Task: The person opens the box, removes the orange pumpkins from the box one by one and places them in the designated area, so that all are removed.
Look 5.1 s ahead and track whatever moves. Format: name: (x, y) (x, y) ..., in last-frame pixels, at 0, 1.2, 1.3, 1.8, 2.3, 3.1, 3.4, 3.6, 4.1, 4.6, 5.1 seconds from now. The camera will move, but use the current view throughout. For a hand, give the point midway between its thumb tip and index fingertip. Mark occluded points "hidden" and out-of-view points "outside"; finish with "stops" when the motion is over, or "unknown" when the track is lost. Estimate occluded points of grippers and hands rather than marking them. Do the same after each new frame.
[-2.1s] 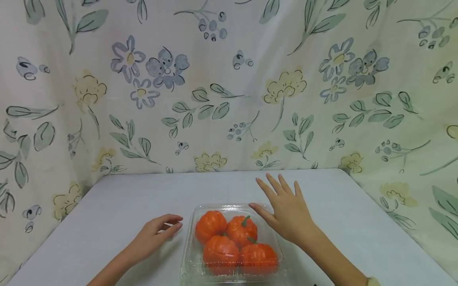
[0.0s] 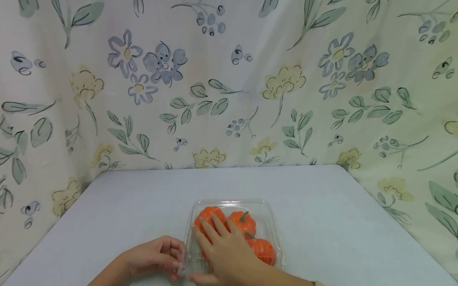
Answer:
right hand: (189, 252) (188, 254) (189, 254) (190, 254) (189, 255) (197, 256) (210, 256) (216, 255) (241, 243) (264, 230) (278, 225)

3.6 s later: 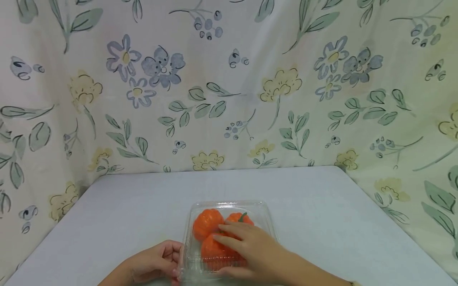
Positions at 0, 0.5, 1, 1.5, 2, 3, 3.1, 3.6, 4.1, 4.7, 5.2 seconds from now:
right hand: (215, 256) (239, 244) (263, 231) (276, 226) (280, 235) (283, 257) (284, 258) stops

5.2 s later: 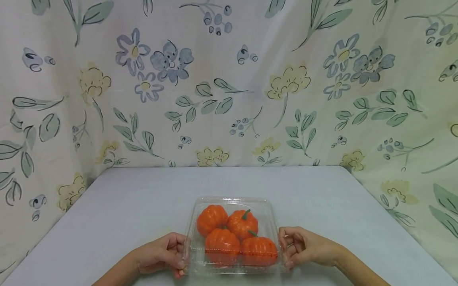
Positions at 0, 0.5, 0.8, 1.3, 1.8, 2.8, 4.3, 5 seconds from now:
clear plastic clamshell box: (234, 236) (234, 235) (234, 235) (234, 234) (234, 233) (233, 229) (235, 214) (234, 215)
left hand: (183, 264) (182, 264) (182, 263) (183, 260) (183, 259) (190, 234) (192, 224) (192, 223)
right hand: (287, 258) (289, 255) (288, 252) (286, 244) (283, 233) (279, 208) (271, 175) (269, 175)

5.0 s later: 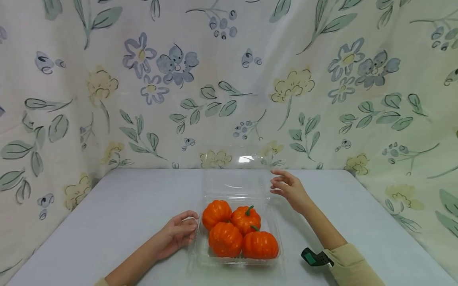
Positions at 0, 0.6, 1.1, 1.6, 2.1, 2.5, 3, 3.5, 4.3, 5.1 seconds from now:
right hand: (273, 178) (270, 181) (269, 185) (269, 186) (270, 185) (270, 187) (269, 189) (264, 193) (252, 209) (244, 217)

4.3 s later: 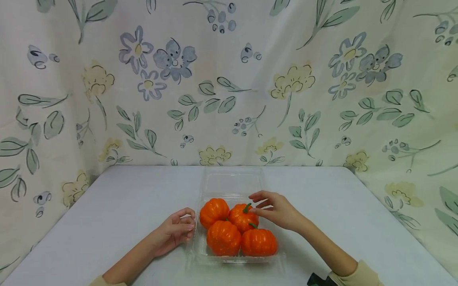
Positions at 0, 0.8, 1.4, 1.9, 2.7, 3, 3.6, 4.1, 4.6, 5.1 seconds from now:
small orange pumpkin with green stem: (243, 218) (243, 218) (243, 218) (243, 217) (244, 212) (244, 209) (245, 206) (248, 204) (256, 195) (263, 190)
right hand: (250, 206) (242, 215) (240, 218) (240, 218) (242, 211) (242, 208) (245, 205) (248, 201) (257, 193) (265, 187)

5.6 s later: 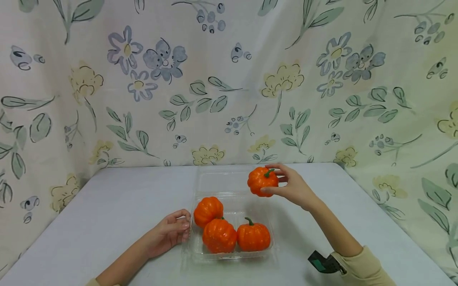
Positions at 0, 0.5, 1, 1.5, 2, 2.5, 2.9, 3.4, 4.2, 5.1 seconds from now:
small orange pumpkin with green stem: (263, 182) (270, 177) (276, 175) (280, 174) (284, 174) (286, 177) (284, 182) (282, 185) stops
right hand: (265, 178) (271, 174) (278, 172) (281, 171) (285, 171) (287, 173) (285, 178) (283, 181) (284, 182) (291, 175)

